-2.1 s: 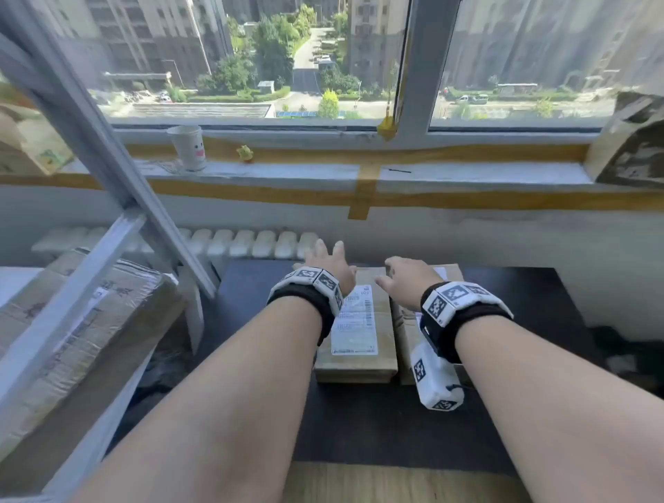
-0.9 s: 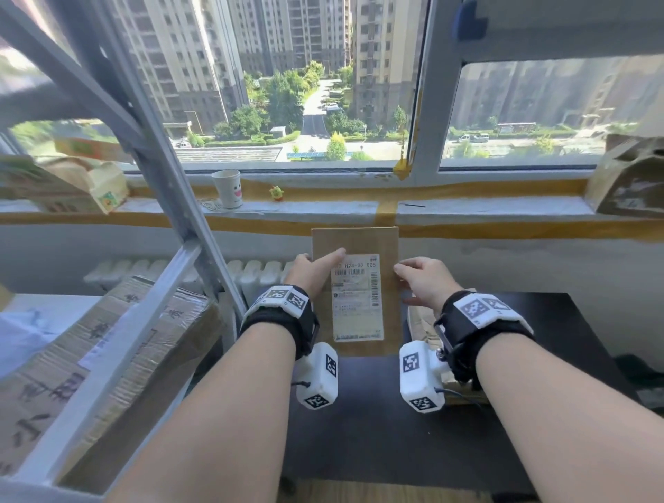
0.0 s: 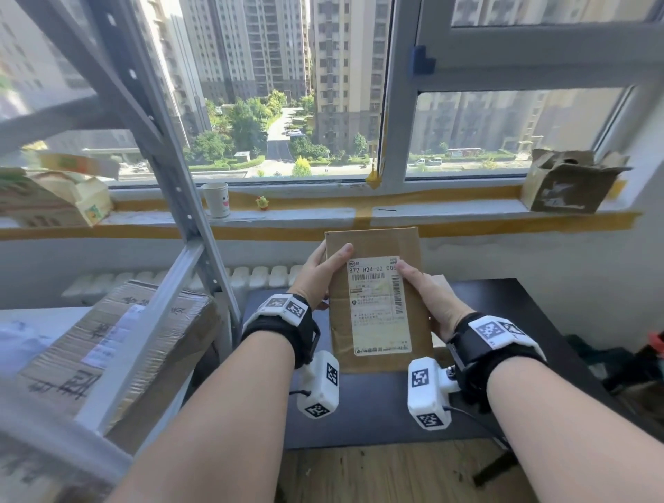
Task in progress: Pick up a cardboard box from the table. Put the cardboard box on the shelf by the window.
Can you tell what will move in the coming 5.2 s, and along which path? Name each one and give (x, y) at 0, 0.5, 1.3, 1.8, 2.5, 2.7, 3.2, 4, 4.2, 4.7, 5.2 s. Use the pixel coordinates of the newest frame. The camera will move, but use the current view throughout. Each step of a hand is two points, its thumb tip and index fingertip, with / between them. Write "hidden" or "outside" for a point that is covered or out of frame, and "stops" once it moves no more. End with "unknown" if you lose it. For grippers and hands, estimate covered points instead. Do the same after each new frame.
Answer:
brown cardboard box with long white label: (378, 300) (398, 490) hidden hidden hidden hidden hidden hidden hidden hidden hidden
left hand: (349, 246)/(351, 252) (347, 380)/(340, 369) unknown
right hand: (395, 263)/(387, 281) (417, 409)/(409, 420) outside unknown

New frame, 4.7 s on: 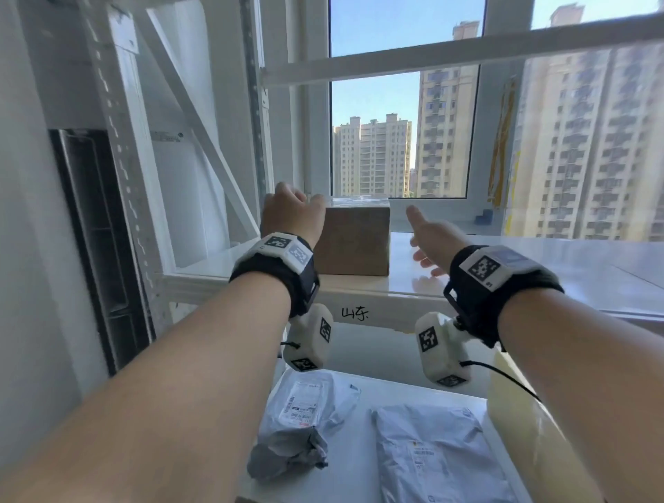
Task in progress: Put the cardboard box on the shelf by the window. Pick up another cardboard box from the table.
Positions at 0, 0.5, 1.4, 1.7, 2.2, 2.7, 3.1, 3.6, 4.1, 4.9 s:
left hand: (315, 193)/(306, 198) (333, 247)/(325, 236) outside unknown
right hand: (405, 203)/(407, 246) (499, 298)/(501, 290) outside unknown

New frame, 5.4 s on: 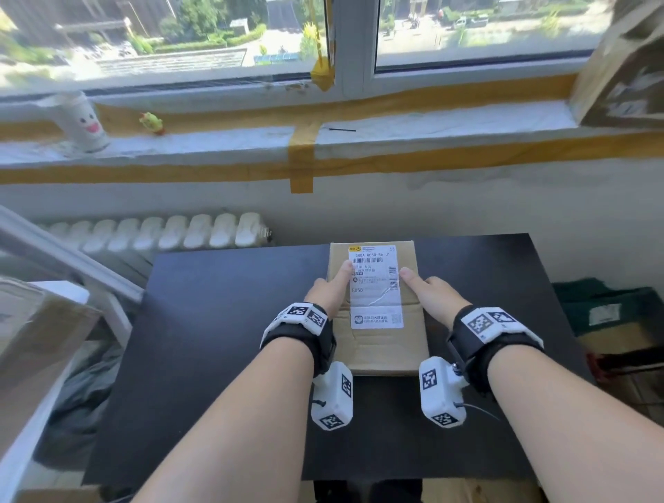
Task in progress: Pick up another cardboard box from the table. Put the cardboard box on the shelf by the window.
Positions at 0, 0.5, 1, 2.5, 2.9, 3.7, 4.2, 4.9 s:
cardboard box with yellow-marked label: (378, 307) (371, 260) (357, 274) outside hidden hidden hidden hidden
left hand: (353, 253)/(333, 282) (333, 201)/(323, 227) (327, 222)/(327, 241) outside unknown
right hand: (401, 265)/(418, 284) (408, 201)/(407, 239) (393, 222)/(393, 256) outside unknown

